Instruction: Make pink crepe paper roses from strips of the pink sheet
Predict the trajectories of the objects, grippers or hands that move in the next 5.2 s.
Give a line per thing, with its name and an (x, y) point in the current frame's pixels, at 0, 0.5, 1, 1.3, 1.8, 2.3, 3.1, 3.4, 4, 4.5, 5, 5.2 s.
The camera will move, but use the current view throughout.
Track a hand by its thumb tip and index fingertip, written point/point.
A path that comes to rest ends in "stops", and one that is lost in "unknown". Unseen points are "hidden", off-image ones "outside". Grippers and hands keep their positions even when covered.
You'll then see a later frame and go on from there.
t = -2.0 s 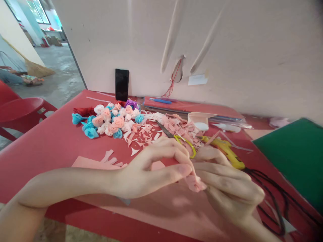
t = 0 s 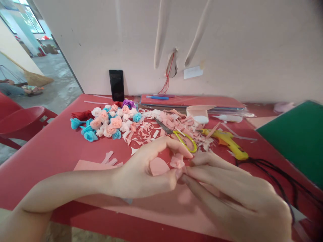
pink crepe paper rose on wire stem: (177, 162) (172, 167) (172, 171) (187, 169) (187, 153) (188, 162) (186, 176) (187, 173) (191, 166) (191, 168) stops
left hand: (181, 173)/(190, 161) (177, 178)/(188, 167) (171, 188)/(194, 176) (179, 180)/(194, 156) (181, 159)/(180, 154) (185, 162)/(178, 161) (173, 172)/(182, 192) unknown
right hand: (188, 167)/(180, 180) (189, 171)/(180, 195) (190, 173)/(179, 192) (193, 170)/(181, 180) (186, 160)/(182, 174) (180, 167)/(174, 163) (180, 179)/(163, 180) (187, 183)/(177, 189) (187, 172)/(183, 184) (188, 183)/(186, 175) (184, 181)/(173, 176) (185, 182)/(171, 177)

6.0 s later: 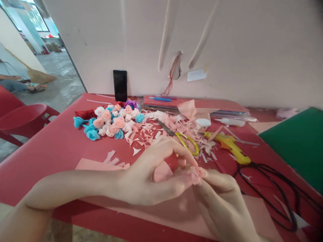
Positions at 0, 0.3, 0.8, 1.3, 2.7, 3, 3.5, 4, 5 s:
pink crepe paper rose on wire stem: (199, 173) (198, 176) (198, 179) (195, 179) (190, 178) (191, 176) (188, 178) (185, 179) (195, 179)
left hand: (197, 175)/(193, 173) (197, 175)/(193, 177) (196, 178)/(193, 182) (195, 180)/(193, 183) (197, 180)/(200, 184) (194, 176)/(201, 183) (195, 177)/(201, 185) (200, 192)/(202, 182) (191, 178)/(187, 178)
right hand: (183, 180)/(171, 178) (182, 182)/(171, 183) (182, 180)/(170, 189) (179, 178)/(171, 183) (181, 179)/(173, 187) (185, 179)/(178, 186) (186, 191)/(176, 191) (194, 188)/(184, 192) (186, 176)/(177, 190)

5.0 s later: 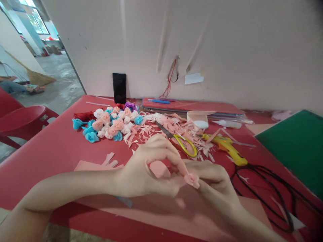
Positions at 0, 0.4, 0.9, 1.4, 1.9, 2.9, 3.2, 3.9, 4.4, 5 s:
pink crepe paper rose on wire stem: (192, 180) (201, 199) (197, 188) (198, 184) (197, 182) (195, 183) (197, 180) (195, 177) (195, 169) (178, 160)
left hand: (188, 180)/(184, 179) (192, 198)/(194, 191) (189, 176)/(188, 184) (192, 179)/(183, 184) (192, 179)/(181, 184) (189, 180)/(180, 184) (185, 174)/(180, 180) (185, 173)/(181, 179) (175, 146)/(179, 156) (141, 167)/(142, 167)
right hand: (183, 178)/(175, 192) (201, 193)/(180, 194) (200, 183)/(183, 184) (199, 178)/(182, 179) (196, 172)/(184, 179) (197, 173)/(184, 179) (193, 172)/(185, 180) (188, 165)/(185, 179) (188, 162)/(181, 171) (181, 158)/(175, 165)

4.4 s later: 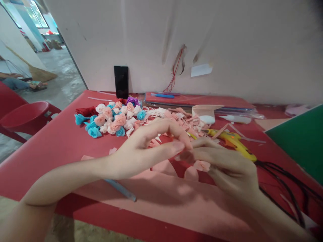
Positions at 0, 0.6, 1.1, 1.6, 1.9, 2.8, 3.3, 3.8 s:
pink crepe paper rose on wire stem: (202, 165) (184, 155) (181, 148) (187, 137) (185, 135) (184, 135) (187, 143) (209, 155)
pink crepe paper petal: hidden hidden hidden hidden hidden (186, 171) (180, 152) (186, 148)
left hand: (183, 141)/(187, 152) (144, 163)/(145, 163) (144, 166)/(145, 164) (194, 176)/(197, 175) (191, 172)/(189, 176) (186, 165)/(184, 171) (179, 147)/(177, 135) (190, 147)/(191, 132)
right hand: (194, 158)/(187, 167) (187, 154)/(181, 161) (185, 149)/(180, 156) (190, 139)/(185, 150) (190, 139)/(187, 150) (190, 139)/(187, 151) (192, 144)/(186, 153) (200, 149)/(190, 155)

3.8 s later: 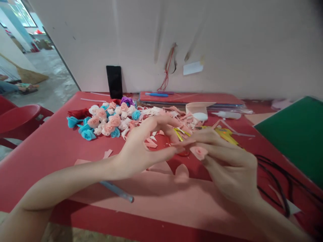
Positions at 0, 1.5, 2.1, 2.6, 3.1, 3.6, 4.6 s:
pink crepe paper rose on wire stem: (199, 153) (191, 158) (187, 155) (183, 150) (183, 149) (181, 147) (188, 148)
pink crepe paper petal: (178, 147) (189, 149) (186, 148) (184, 147) (186, 145) (185, 144) (190, 145)
left hand: (181, 146)/(181, 131) (181, 156)/(202, 162) (182, 154)/(200, 161) (181, 154)/(196, 155) (183, 156)/(197, 156) (181, 155)/(194, 156) (186, 155)/(192, 158)
right hand: (192, 147)/(182, 154) (182, 152)/(180, 169) (178, 152)/(176, 166) (180, 152)/(179, 137) (178, 154)/(174, 154) (179, 153)/(177, 162) (183, 161)/(185, 172)

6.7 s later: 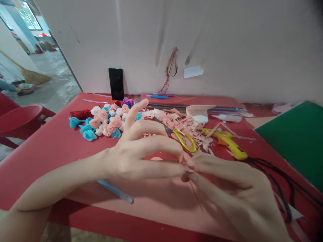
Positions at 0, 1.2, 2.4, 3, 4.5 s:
pink crepe paper rose on wire stem: (188, 161) (184, 165) (188, 175) (182, 177) (188, 155)
left hand: (186, 159)/(185, 168) (184, 158)/(170, 165) (184, 166)/(182, 172) (184, 166)/(178, 174) (186, 154)/(181, 164)
right hand: (185, 171)/(184, 186) (186, 168)/(180, 175) (184, 172)/(181, 183) (187, 167)/(181, 174) (183, 161)/(179, 173)

